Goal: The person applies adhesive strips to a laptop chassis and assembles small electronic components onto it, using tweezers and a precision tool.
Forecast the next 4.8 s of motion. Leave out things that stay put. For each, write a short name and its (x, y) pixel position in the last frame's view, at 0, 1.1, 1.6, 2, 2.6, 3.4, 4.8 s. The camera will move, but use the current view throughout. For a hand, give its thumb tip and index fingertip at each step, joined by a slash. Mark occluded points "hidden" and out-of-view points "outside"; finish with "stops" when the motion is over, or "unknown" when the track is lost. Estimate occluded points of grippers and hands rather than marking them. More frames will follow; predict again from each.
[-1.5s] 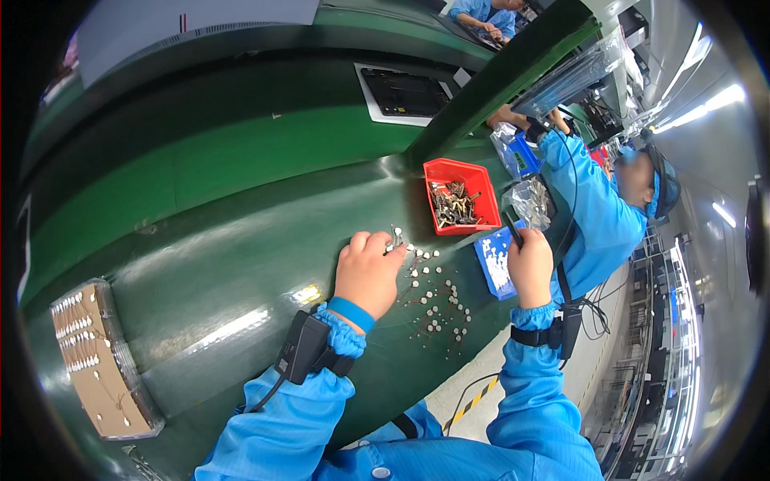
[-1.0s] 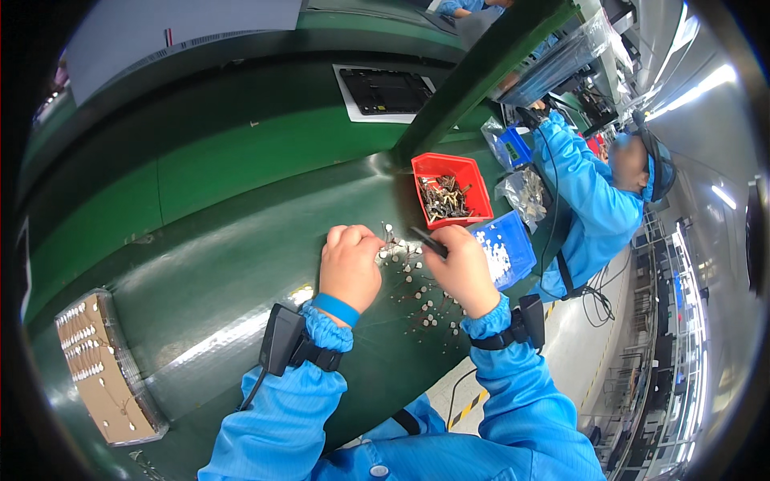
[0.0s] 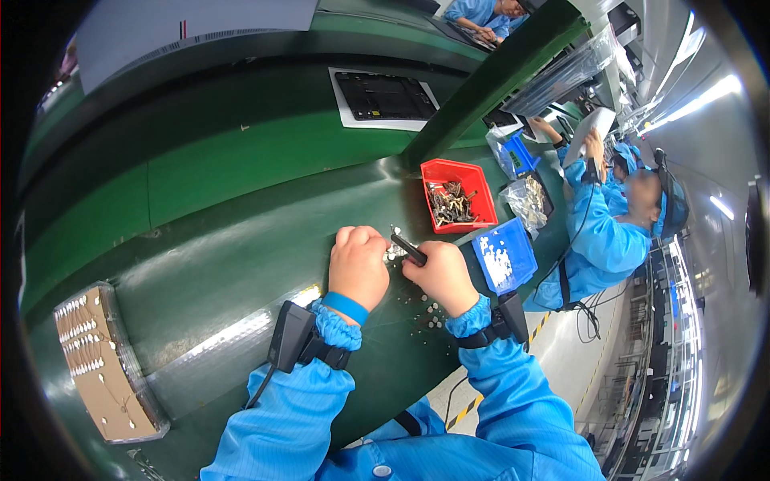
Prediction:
black tweezers: (410, 250) (429, 231) (439, 233) (469, 268) (492, 327) (529, 249) (407, 356)
black laptop chassis: (384, 96) (384, 96) (384, 96) (384, 96) (384, 96) (384, 96) (309, 89)
white foam sheet: (361, 123) (361, 123) (361, 123) (361, 123) (361, 123) (361, 123) (326, 122)
small white wired component: hidden hidden (411, 233) (458, 276) (479, 297) (474, 288) hidden
left hand: (372, 256)/(385, 248) (391, 249)/(407, 240) (392, 248)/(406, 236) (456, 280)/(456, 271) (472, 297)/(471, 292) (473, 289)/(471, 286) (227, 136)/(228, 126)
right hand: (409, 261)/(420, 263) (429, 250)/(435, 251) (436, 250)/(444, 250) (471, 280)/(472, 270) (484, 310)/(497, 303) (531, 261)/(535, 252) (393, 364)/(393, 357)

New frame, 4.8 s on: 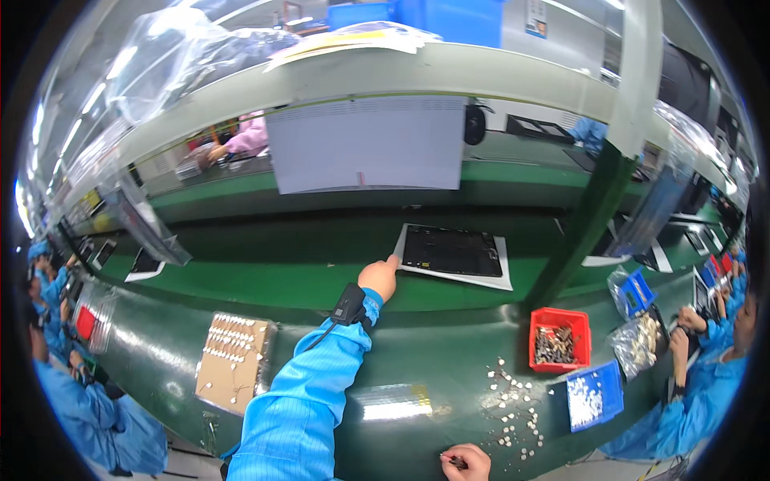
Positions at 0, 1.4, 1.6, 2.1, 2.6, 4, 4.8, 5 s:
black tweezers: (456, 462) (453, 454) (452, 454) (444, 452) (441, 453) outside outside outside
black laptop chassis: (451, 251) (403, 263) (405, 262) (394, 269) (388, 272) outside (385, 480) (386, 480)
white foam sheet: (463, 278) (401, 301) (403, 302) (395, 304) (390, 302) (340, 415) (339, 417) (334, 417)
left hand: (390, 272)/(392, 265) (349, 271)/(338, 268) (352, 272)/(342, 267) (334, 271)/(326, 268) (334, 284)/(321, 277) (440, 435)/(467, 428) (412, 440)/(416, 423) (410, 442)/(412, 424)
right hand: (443, 463)/(445, 458) (442, 452)/(447, 451) (443, 452)/(448, 451) (438, 455)/(442, 449) (438, 457)/(440, 450) outside outside outside

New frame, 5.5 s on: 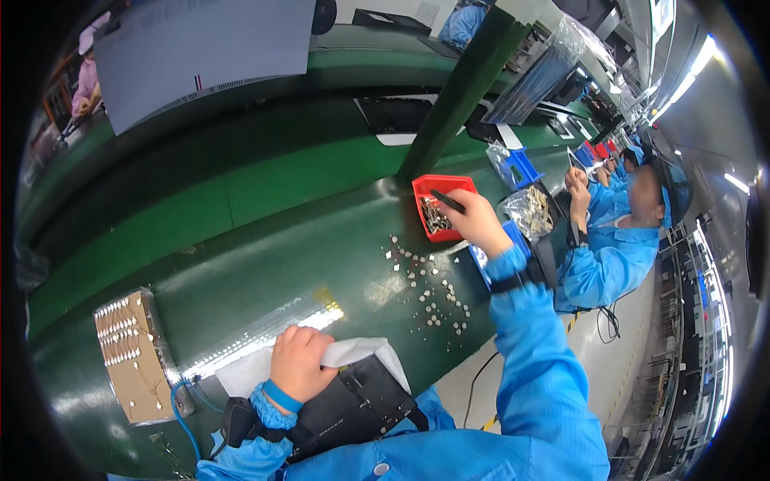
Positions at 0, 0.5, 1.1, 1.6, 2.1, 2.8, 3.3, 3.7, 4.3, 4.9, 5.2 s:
black tweezers: (449, 202) (420, 192) (413, 329) (376, 334) (431, 326) (363, 304) (364, 303) (363, 305) (394, 317) (373, 367) (372, 368)
black laptop chassis: (351, 406) (350, 408) (343, 405) (343, 405) (345, 406) (344, 410) (344, 410) (344, 410) (344, 410) (335, 409) (338, 408)
white foam sheet: (343, 354) (341, 354) (338, 338) (255, 372) (251, 377) (248, 378) (248, 378) (248, 378) (248, 378) (302, 347) (298, 349)
left hand: (332, 361)/(330, 345) (333, 366)/(329, 348) (317, 342)/(320, 332) (319, 341)/(322, 333) (328, 358)/(334, 345) (336, 364)/(333, 348) (337, 365)/(333, 349) (336, 365)/(332, 350) (326, 360)/(323, 343) (310, 384)/(311, 375) (312, 385)/(311, 379)
right hand: (442, 209)/(444, 204) (424, 204)/(428, 198) (397, 332)/(400, 328) (367, 341)/(376, 340) (414, 317)/(407, 322) (344, 310)/(343, 296) (345, 308)/(349, 298) (345, 309)/(348, 299) (377, 322)/(385, 309) (356, 374)/(362, 361) unknown

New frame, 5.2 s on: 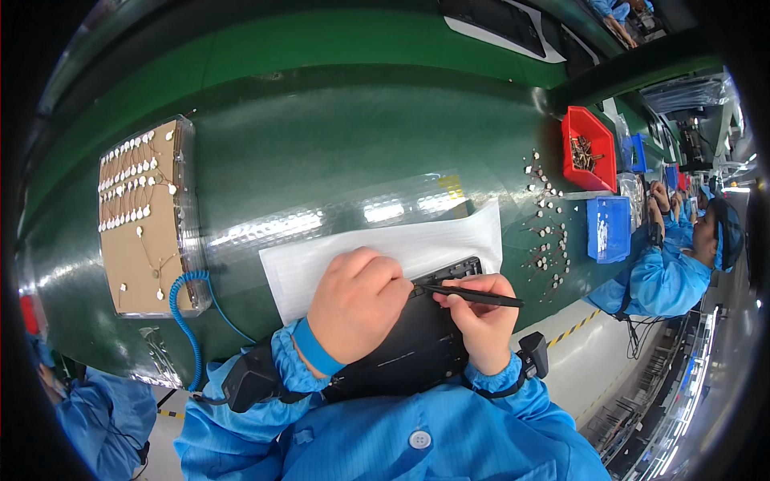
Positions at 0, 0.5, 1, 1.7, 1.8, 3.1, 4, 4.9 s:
black tweezers: (475, 295) (474, 297) (471, 298) (466, 304) (469, 300) (544, 297) (487, 246) (489, 248)
black laptop chassis: (407, 332) (408, 333) (409, 334) (401, 335) (400, 335) (235, 30) (180, 36) (180, 36)
white foam sheet: (397, 244) (397, 244) (397, 244) (414, 249) (414, 253) (249, 82) (125, 114) (125, 114)
left hand: (397, 298)/(401, 290) (386, 309)/(401, 297) (398, 306)/(409, 296) (376, 277)/(380, 228) (375, 279)/(380, 240) (218, 84)/(208, 85) (420, 301)/(438, 265) (419, 305)/(436, 268)

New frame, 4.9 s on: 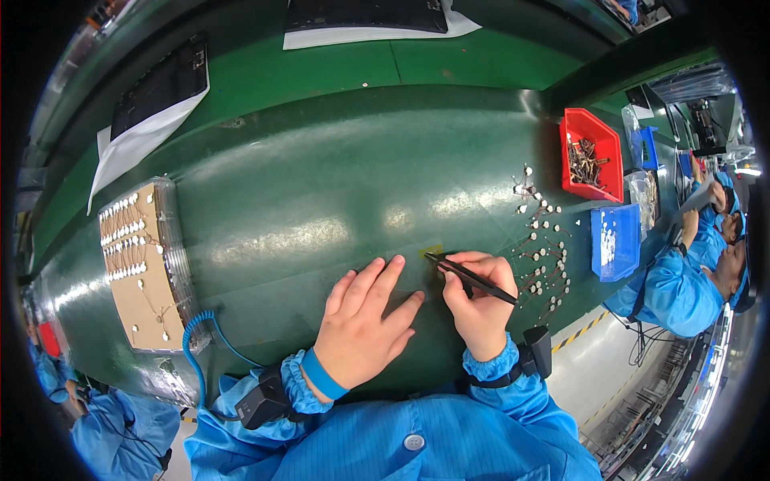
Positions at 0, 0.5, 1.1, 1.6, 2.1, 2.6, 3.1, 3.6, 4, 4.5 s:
black tweezers: (474, 279) (476, 282) (479, 270) (472, 272) (454, 267) (533, 298) (623, 339) (505, 322) (453, 308) (454, 312)
black laptop chassis: (365, 14) (365, 14) (365, 14) (312, 5) (290, 25) outside outside (380, 357) (371, 360) (370, 357)
white foam sheet: (365, 35) (365, 35) (365, 35) (322, 37) (362, 44) (274, 7) outside (413, 280) (397, 278) (397, 278)
left hand: (403, 335)/(417, 301) (404, 336)/(418, 302) (264, 67)/(255, 61) (234, 51)/(222, 54) (218, 66)/(212, 70) unknown
right hand: (447, 274)/(465, 269) (449, 277)/(466, 274) (454, 269)/(472, 262) (448, 271)/(467, 264) (431, 266)/(451, 259) (512, 293)/(534, 289) (615, 334)/(631, 328) (482, 318)/(501, 313) (427, 309)/(444, 301) (427, 313)/(445, 307)

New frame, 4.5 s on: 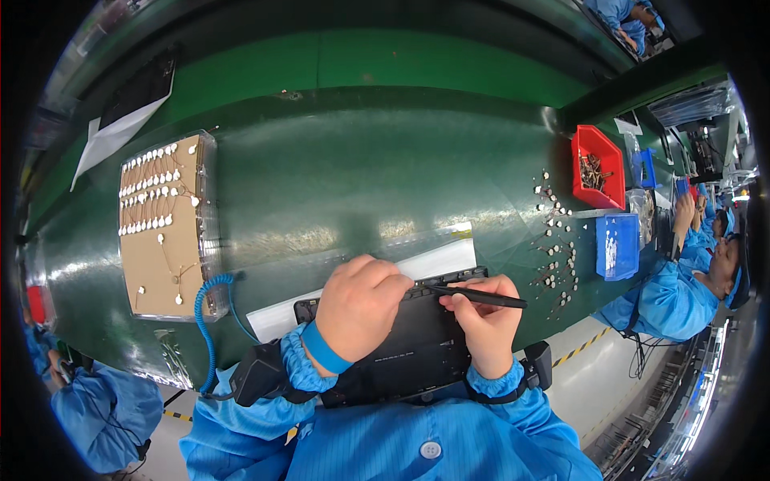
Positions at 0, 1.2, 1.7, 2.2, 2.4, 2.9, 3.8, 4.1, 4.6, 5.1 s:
black tweezers: (480, 297) (478, 299) (528, 323) (573, 311) (591, 320) (457, 373) (612, 186) (577, 151) (604, 155) (638, 171)
black laptop chassis: (397, 340) (399, 341) (408, 336) (415, 336) (412, 334) (401, 329) (407, 336) (411, 332) (412, 332) (403, 334)
left hand: (392, 295)/(406, 285) (391, 298)/(406, 289) (374, 297)/(397, 285) (369, 295)/(394, 284) (367, 294)/(395, 282) (369, 287)/(395, 280) (373, 297)/(388, 292) (370, 300)/(386, 293) (371, 300)/(387, 293) (376, 293)/(392, 286)
right hand: (454, 297)/(472, 291) (450, 299)/(467, 292) (497, 318)/(512, 308) (568, 308)/(568, 300) (574, 307)/(576, 306) (444, 379)/(447, 371) (603, 187)/(605, 187) (573, 167)/(579, 161) (585, 166)/(590, 168) (613, 171)/(612, 172)

